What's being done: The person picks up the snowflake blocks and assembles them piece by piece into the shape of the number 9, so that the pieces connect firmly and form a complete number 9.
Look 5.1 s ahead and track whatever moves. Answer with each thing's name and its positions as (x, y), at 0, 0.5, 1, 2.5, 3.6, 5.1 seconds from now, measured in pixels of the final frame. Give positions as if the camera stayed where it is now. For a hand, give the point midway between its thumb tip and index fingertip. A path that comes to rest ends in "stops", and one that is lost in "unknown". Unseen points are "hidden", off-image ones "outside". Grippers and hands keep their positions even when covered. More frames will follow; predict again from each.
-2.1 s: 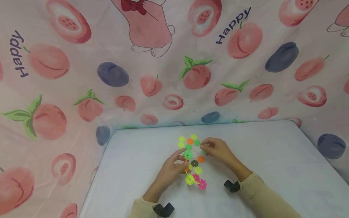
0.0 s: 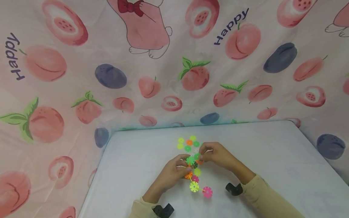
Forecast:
orange snowflake block: (200, 162) (200, 162) (200, 162) (200, 162) (201, 161) (196, 155)

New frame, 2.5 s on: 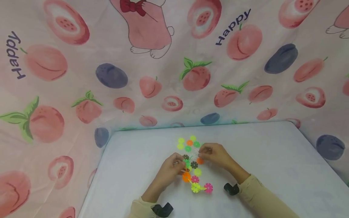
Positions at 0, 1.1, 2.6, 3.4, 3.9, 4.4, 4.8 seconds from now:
green snowflake block: (187, 163) (188, 164) (187, 164) (189, 166) (188, 167) (188, 170) (187, 172)
orange snowflake block: (200, 161) (201, 161) (197, 155) (196, 158) (195, 158) (192, 160) (189, 160)
right hand: (199, 154) (202, 161) (196, 153) (196, 157) (195, 157) (193, 157) (197, 149)

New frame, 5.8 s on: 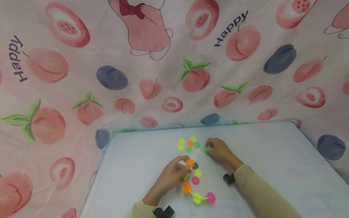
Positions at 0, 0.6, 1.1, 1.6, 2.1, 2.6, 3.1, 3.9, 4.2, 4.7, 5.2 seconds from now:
orange snowflake block: (190, 163) (189, 164) (190, 164) (189, 163) (189, 162) (191, 164) (189, 165) (182, 164) stops
green snowflake block: (206, 149) (204, 157) (199, 158) (196, 159) (195, 159) (197, 161) (193, 162) (186, 159) stops
yellow snowflake block: (198, 173) (198, 173) (198, 173) (198, 173) (198, 173) (198, 173) (198, 173) (198, 173) (198, 173) (198, 171) (197, 165)
left hand: (190, 162) (190, 164) (191, 164) (191, 163) (190, 162) (192, 164) (189, 163) (182, 162) stops
right hand: (206, 150) (206, 155) (202, 158) (198, 158) (198, 161) (201, 164) (197, 163) (198, 167) (199, 172) (200, 171) (198, 164)

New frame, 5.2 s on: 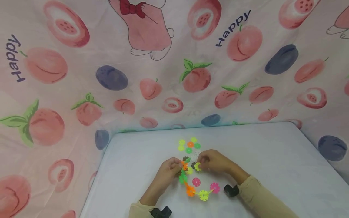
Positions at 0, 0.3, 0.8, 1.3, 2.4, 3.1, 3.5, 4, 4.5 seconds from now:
multicolored snowflake block chain: (190, 191) (189, 191) (187, 192) (186, 191) (186, 190) (187, 189) (190, 188) (188, 187) (188, 182)
orange snowflake block: (184, 166) (184, 167) (185, 166) (184, 166) (186, 166) (185, 167) (181, 169) (177, 172) (174, 171)
yellow snowflake block: (198, 167) (195, 160) (194, 158) (194, 158) (195, 158) (192, 159) (187, 160) (178, 159) (175, 157)
left hand: (184, 164) (184, 165) (185, 164) (184, 164) (186, 164) (187, 161) (189, 160) (180, 158) (176, 156)
right hand: (199, 166) (196, 158) (194, 157) (194, 157) (195, 158) (192, 158) (191, 157) (197, 154) (195, 162)

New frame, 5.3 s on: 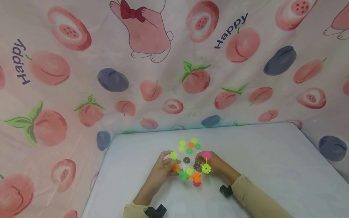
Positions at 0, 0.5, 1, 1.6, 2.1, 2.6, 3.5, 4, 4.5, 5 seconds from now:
multicolored snowflake block chain: (190, 178) (188, 185) (185, 190) (186, 192) (186, 192) (185, 193) (183, 194) (181, 192) stops
green snowflake block: (184, 176) (182, 182) (179, 187) (182, 188) (181, 188) (180, 188) (179, 189) stops
orange snowflake block: (176, 168) (175, 171) (174, 175) (178, 175) (178, 174) (178, 176) (177, 176) (174, 177) stops
yellow snowflake block: (173, 156) (175, 158) (178, 162) (182, 162) (183, 162) (183, 163) (183, 164) (177, 165) stops
dark brown snowflake block: (197, 167) (198, 166) (194, 157) (189, 160) (189, 160) (188, 161) (187, 162) (181, 162) (179, 162) (178, 161)
left hand: (175, 156) (177, 158) (180, 163) (182, 163) (182, 162) (182, 164) (182, 164) (177, 164) (174, 164) (174, 163)
right hand: (198, 167) (201, 164) (197, 157) (193, 162) (192, 161) (191, 162) (191, 164) (194, 156) (195, 156) (197, 158)

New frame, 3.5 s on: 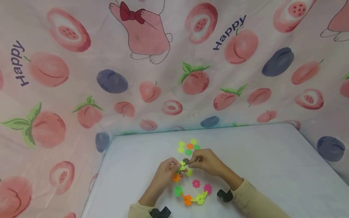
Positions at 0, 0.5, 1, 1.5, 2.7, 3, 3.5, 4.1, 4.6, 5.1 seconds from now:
green snowflake block: (178, 191) (178, 192) (175, 192) (176, 191) (178, 190) (177, 189) (176, 189) (175, 190) (179, 190) (186, 191)
yellow snowflake block: (183, 165) (176, 166) (173, 166) (174, 165) (176, 164) stops
dark brown snowflake block: (187, 163) (180, 163) (178, 163) (178, 162) (180, 161) (180, 161) (181, 162) (182, 164) (182, 164) (179, 163)
white snowflake block: (194, 160) (194, 160) (194, 160) (195, 158) (188, 157) (187, 159) (187, 160) (188, 161) (187, 162) (183, 157)
left hand: (182, 165) (176, 165) (174, 165) (174, 164) (175, 162) (176, 163) (176, 163) (178, 164) stops
right hand: (190, 165) (193, 157) (194, 158) (196, 159) (190, 157) (189, 157) (189, 158) (190, 161) (189, 160) (191, 156)

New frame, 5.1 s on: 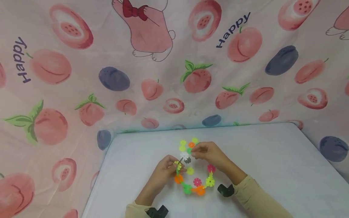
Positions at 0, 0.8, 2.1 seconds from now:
multicolored snowflake block chain: (187, 189) (185, 176) (185, 180)
green snowflake block: (187, 189) (185, 177) (185, 181)
orange snowflake block: (178, 179) (174, 170) (174, 174)
yellow snowflake block: (178, 165) (170, 159) (172, 162)
dark brown snowflake block: (180, 161) (170, 152) (173, 156)
white snowflake block: (184, 156) (172, 146) (175, 150)
left hand: (180, 163) (171, 155) (173, 158)
right hand: (192, 154) (196, 170) (205, 155)

